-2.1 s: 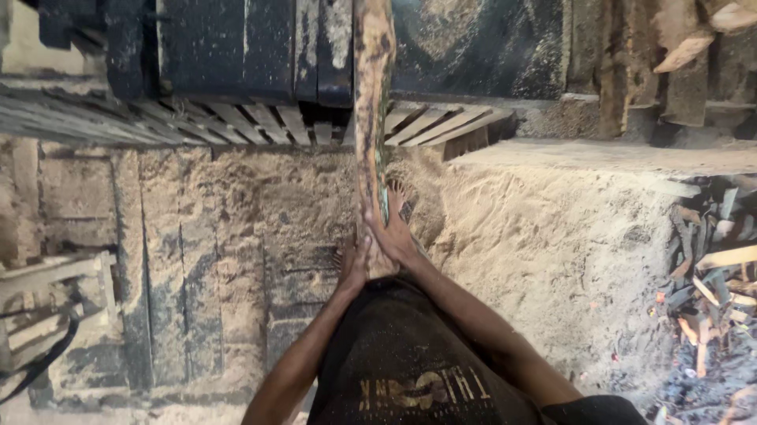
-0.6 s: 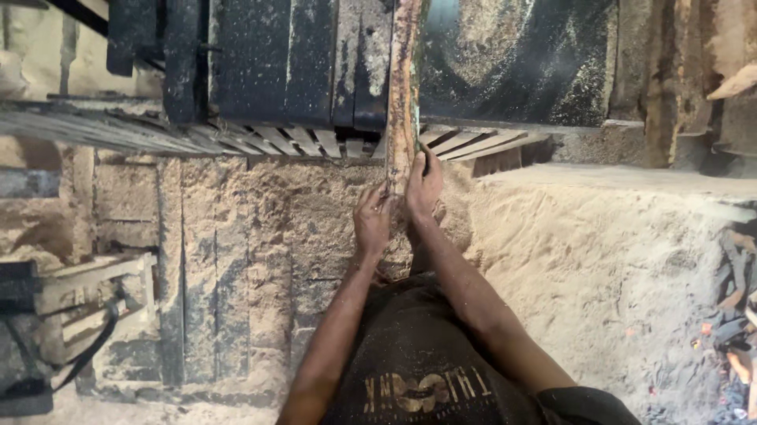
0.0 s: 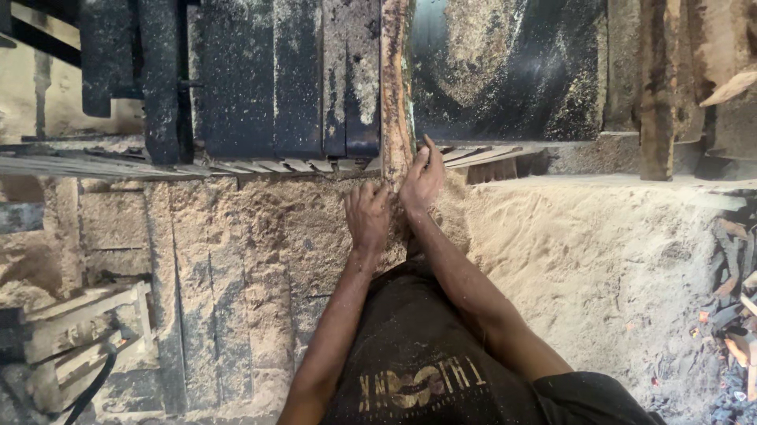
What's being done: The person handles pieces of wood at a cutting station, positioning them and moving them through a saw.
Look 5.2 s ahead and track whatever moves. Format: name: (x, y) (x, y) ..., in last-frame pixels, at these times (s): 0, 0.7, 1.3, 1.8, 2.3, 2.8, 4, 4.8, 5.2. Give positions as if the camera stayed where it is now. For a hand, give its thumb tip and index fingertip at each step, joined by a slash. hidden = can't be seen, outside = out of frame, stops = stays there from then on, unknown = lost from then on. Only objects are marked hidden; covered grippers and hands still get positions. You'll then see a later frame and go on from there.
pale slab with green bark edge: (396, 83) (391, 65) (387, 65) (387, 65) (387, 65) (387, 65) hidden hidden hidden
long thin yellow plank: (656, 85) (656, 85) (665, 115) (541, 133) (527, 179) (456, 189) (426, 197) (390, 205) (408, 210)
left hand: (389, 197)/(386, 186) (378, 159)/(375, 136) (381, 313)/(377, 304) (395, 262)/(388, 254) (436, 282)/(428, 264) (410, 312)/(398, 285) (400, 307)/(384, 289) (402, 315)/(381, 298) (400, 324)/(391, 310)
right hand: (427, 149)/(426, 138) (430, 107)/(431, 100) (610, 162)/(657, 152) (484, 207)/(519, 184) (456, 215)/(482, 206) (401, 266)/(416, 241) (386, 228)/(425, 213) (377, 248)/(401, 220) (394, 259)/(409, 249)

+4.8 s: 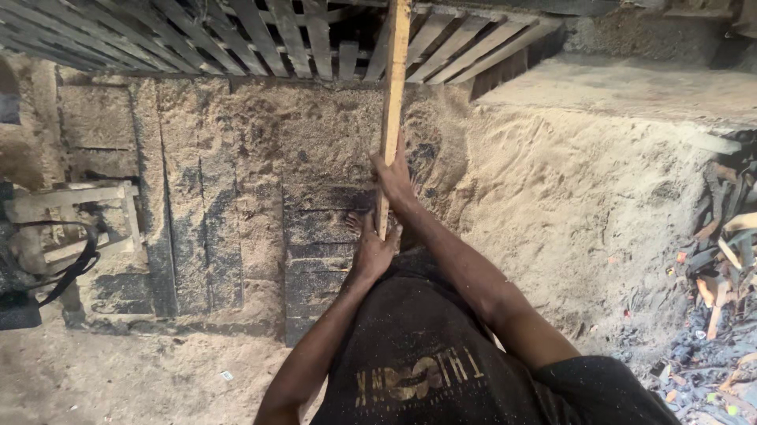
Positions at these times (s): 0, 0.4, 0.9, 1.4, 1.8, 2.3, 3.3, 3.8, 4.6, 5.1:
long thin yellow plank: (394, 100) (415, 114) (400, 111) (390, 90) (392, 76) (385, 56) (391, 59) (395, 27) (384, 13) outside
left hand: (397, 233)/(376, 216) (394, 243)/(385, 231) (404, 250)/(381, 227) (401, 256)/(380, 228) (397, 250)/(388, 246) (386, 239)/(373, 211) (395, 203)/(396, 206) (396, 194)/(396, 184) (376, 165)/(378, 157) (373, 101)/(371, 97)
right hand: (376, 159)/(403, 133) (392, 174)/(409, 167) (382, 171)/(406, 136) (378, 188)/(399, 147) (377, 180)/(404, 145) (370, 168)/(391, 124) (376, 154)/(396, 128) (381, 142)/(399, 121) (374, 133)/(380, 119) (372, 71)/(378, 63)

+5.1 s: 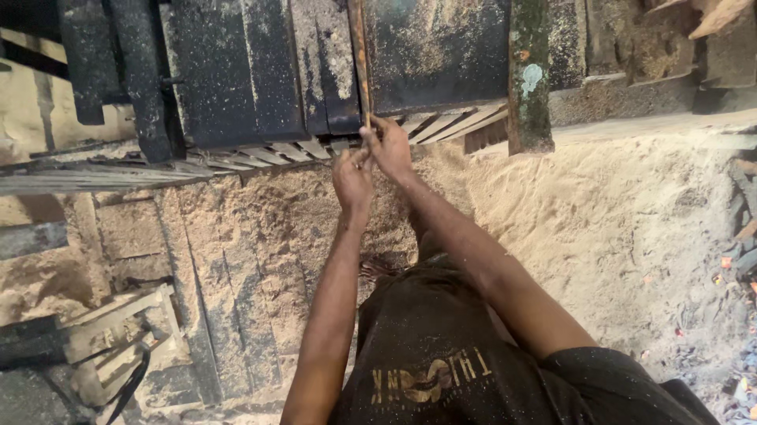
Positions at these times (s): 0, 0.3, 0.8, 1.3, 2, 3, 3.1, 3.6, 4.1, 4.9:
long thin yellow plank: (361, 59) (354, 44) hidden hidden hidden hidden hidden hidden hidden hidden
dark bark slab with lichen patch: (530, 71) (530, 71) (509, 81) (470, 149) (360, 140) (354, 97) (359, 110) (381, 69) (383, 30) outside
left hand: (370, 156)/(368, 153) (363, 121)/(357, 120) (420, 187)/(417, 171) (429, 253)/(410, 239) (383, 223)/(377, 213) (375, 223)/(365, 205) (375, 238)/(369, 223) (389, 194)/(386, 181) (387, 156)/(384, 145) (383, 171)/(381, 163)
right hand: (365, 130)/(369, 122) (431, 143)/(436, 122) (469, 162)/(504, 131) (418, 203)/(452, 185) (359, 195)/(384, 155) (381, 193)/(387, 179) (386, 204)/(387, 195) (411, 156)/(410, 157) (410, 114)/(407, 119) (492, 213)/(489, 207)

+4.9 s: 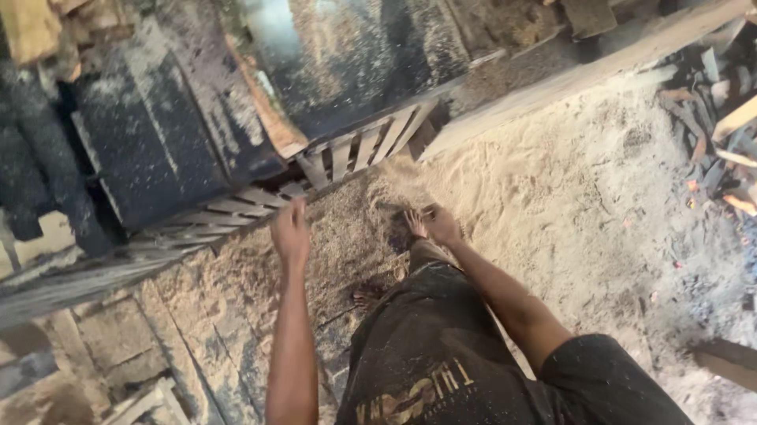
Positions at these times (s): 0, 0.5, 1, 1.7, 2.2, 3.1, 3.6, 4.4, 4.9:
curved orange-brown slab: outside outside outside (388, 86) (372, 173) (361, 168) (335, 207) (279, 167) (265, 150)
long wide speckled slab: hidden outside outside outside outside (433, 106) stops
left hand: (302, 205)/(301, 198) (360, 317)/(357, 333) (373, 298)/(372, 313) (407, 185)/(389, 186) (400, 249)/(366, 248) (375, 256)/(343, 256) (359, 295)/(336, 289) (300, 231)/(301, 232) (298, 216)/(286, 218)
right hand: (421, 212)/(419, 207) (452, 21)/(462, 7) (412, 26)/outside (426, 173)/(433, 146) (460, 39)/outside (381, 227)/(397, 195) (349, 267)/(361, 250) (304, 220)/(318, 192) (303, 201)/(312, 174)

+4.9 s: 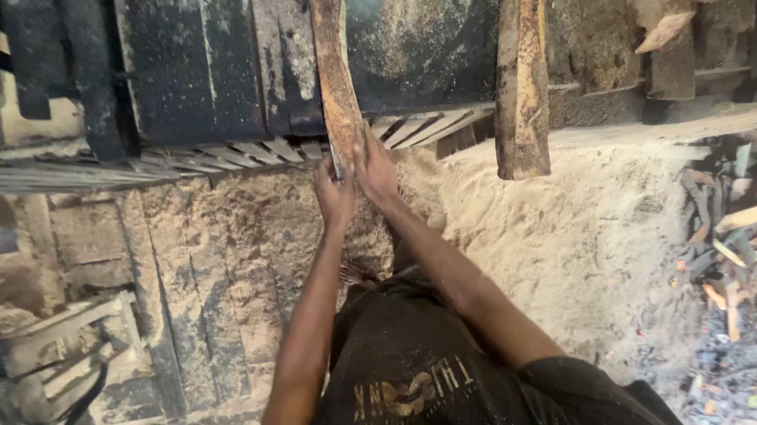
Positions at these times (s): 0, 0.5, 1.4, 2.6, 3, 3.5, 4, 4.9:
curved orange-brown slab: (335, 80) (348, 79) (344, 48) (344, 48) hidden hidden hidden hidden
long wide speckled slab: (523, 89) (523, 89) (523, 89) (495, 134) (445, 133) (397, 185) (365, 194) (361, 170)
left hand: (345, 163)/(329, 162) (351, 180)/(351, 169) (358, 183)/(355, 171) (459, 199)/(451, 177) (435, 198)/(425, 195) (375, 303)/(371, 286) (371, 319)/(368, 306) (368, 297)/(361, 277)
right hand: (355, 149)/(370, 125) (380, 174)/(384, 149) (465, 126)/(484, 94) (483, 187)/(476, 174) (448, 194)/(460, 179) (384, 285)/(413, 263) (375, 304)/(399, 275) (373, 277)/(405, 252)

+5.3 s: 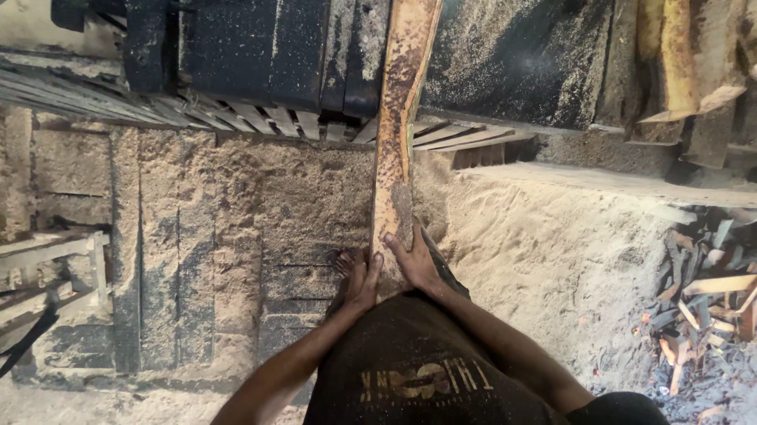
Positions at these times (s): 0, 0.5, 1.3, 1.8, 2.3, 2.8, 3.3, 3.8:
long wide speckled slab: (397, 124) (404, 74) (400, 77) (405, 76) (405, 61) (400, 37) (403, 27) outside
short narrow brown slab: hidden (610, 30) (610, 30) (610, 30) (610, 30) (610, 30) (610, 30) (604, 16)
left hand: (377, 256)/(372, 246) (383, 201)/(379, 197) (387, 201)/(378, 178) (387, 206)/(385, 186) (387, 185)/(385, 170) (383, 132)/(377, 111) (370, 213)/(368, 207) (340, 255)/(346, 243)
right hand: (388, 236)/(420, 222) (394, 183)/(412, 171) (420, 158)/(424, 149) (432, 160)/(431, 151) (438, 138)/(438, 127) (427, 111)/(426, 99) (423, 76)/(427, 78) (568, 37)/(603, 17)

